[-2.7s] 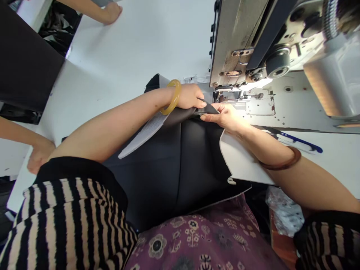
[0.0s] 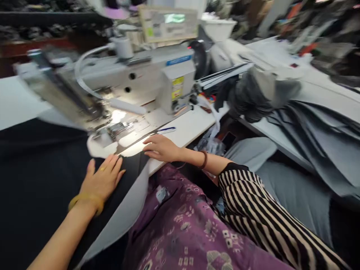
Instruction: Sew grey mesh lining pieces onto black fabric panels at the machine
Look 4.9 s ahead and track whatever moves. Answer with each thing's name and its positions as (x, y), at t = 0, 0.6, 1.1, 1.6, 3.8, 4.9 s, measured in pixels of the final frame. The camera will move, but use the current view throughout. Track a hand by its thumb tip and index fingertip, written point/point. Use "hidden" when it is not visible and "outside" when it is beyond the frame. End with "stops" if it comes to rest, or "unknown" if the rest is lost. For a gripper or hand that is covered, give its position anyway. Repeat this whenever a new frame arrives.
large black fabric panel: (37, 180) (72, 164) stops
grey mesh lining piece: hidden (292, 85) (292, 90) (295, 88) (299, 66) (295, 32)
left hand: (121, 167)/(125, 159) (121, 174)/(128, 163) (124, 172)/(125, 162) (125, 169)/(124, 159) (121, 169)/(126, 161) (116, 178)/(124, 165)
right hand: (147, 152)/(145, 152) (277, 94)/(277, 94) (277, 102)/(279, 102) (306, 98)/(306, 97) (318, 69)/(313, 65) (287, 56)/(285, 48)

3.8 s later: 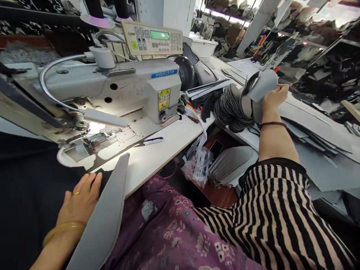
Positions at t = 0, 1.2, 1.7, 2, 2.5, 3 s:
grey mesh lining piece: (263, 85) (258, 58) (180, 107) (65, 178) (98, 193) (107, 195)
left hand: (91, 190)/(100, 178) (86, 201)/(98, 184) (105, 191)/(101, 170) (112, 189)/(103, 169) (97, 194)/(92, 187) (97, 196)/(99, 178)
right hand: (277, 88)/(273, 85) (254, 76)/(252, 69) unknown

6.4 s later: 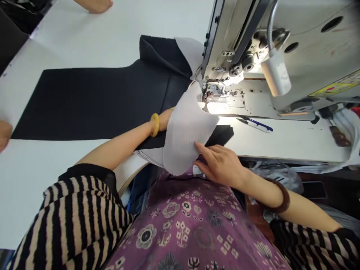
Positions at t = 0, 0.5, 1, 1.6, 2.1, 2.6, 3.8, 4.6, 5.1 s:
large black fabric panel: (127, 96) (140, 88) (153, 75) (152, 83) (153, 82) (154, 88) (155, 75) (157, 80) (154, 77)
grey mesh lining piece: (187, 129) (179, 139) (182, 121) (186, 129) (186, 126) (191, 128) stops
right hand: (196, 156)/(194, 142) (205, 133)/(208, 136) (204, 117)/(200, 116) (202, 130)/(196, 121) (204, 131)/(203, 132) (207, 126)/(211, 126) (207, 129)/(213, 128) (201, 115)/(196, 112) (202, 118)/(198, 114)

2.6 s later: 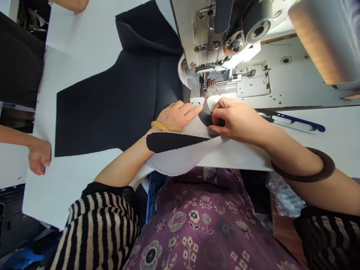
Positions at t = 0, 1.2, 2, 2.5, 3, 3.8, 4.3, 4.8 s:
large black fabric panel: (123, 99) (123, 83) (127, 86) (125, 84) (123, 83) (119, 79) (123, 78) (123, 79)
grey mesh lining piece: (188, 132) (189, 130) (191, 130) (192, 130) (193, 121) (191, 115) stops
left hand: (190, 114)/(197, 110) (185, 116)/(194, 114) (189, 111)/(192, 114) (191, 112)/(191, 117) (194, 102)/(195, 102) (188, 114)/(195, 107) (186, 111)/(196, 106) unknown
right hand: (209, 129)/(215, 127) (209, 132)/(216, 132) (201, 115)/(195, 111) (202, 118)/(197, 113) (201, 109)/(201, 109) (200, 104)/(205, 105) (200, 106)/(205, 105) (202, 106)/(205, 106)

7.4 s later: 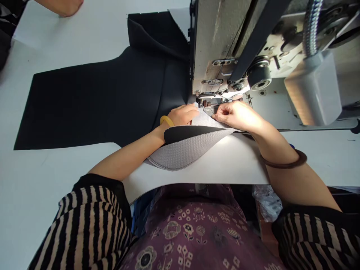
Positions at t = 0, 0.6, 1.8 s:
right hand: (215, 117)/(221, 120) (214, 117)/(222, 119) (225, 95)/(221, 115)

